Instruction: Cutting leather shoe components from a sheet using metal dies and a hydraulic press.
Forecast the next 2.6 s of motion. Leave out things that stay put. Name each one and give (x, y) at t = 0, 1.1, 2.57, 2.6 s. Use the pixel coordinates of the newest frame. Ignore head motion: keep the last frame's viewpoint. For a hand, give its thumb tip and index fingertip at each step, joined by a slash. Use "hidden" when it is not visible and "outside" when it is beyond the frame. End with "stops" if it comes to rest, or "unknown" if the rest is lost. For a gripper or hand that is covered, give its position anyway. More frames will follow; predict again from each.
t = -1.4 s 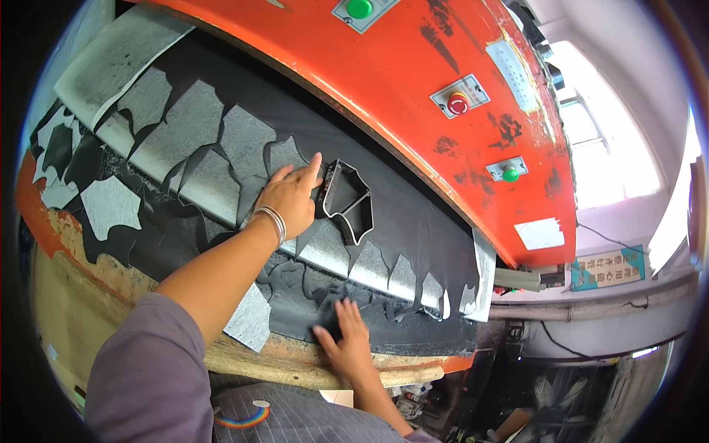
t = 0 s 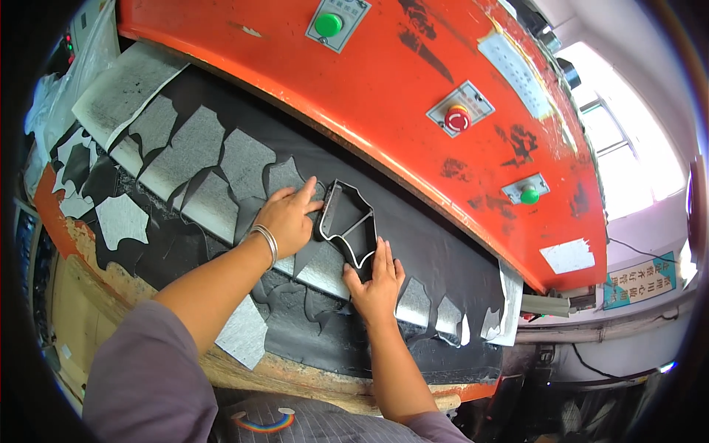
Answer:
metal cutting die: (348, 223) hidden (388, 323) (388, 322)
left hand: (301, 218)/(309, 179) (283, 378)/(270, 365) (350, 290)/(352, 273) (344, 292)/(349, 273)
right hand: (346, 269)/(380, 240) (331, 380)/(350, 351) (374, 338)/(366, 313) (377, 336)/(373, 309)

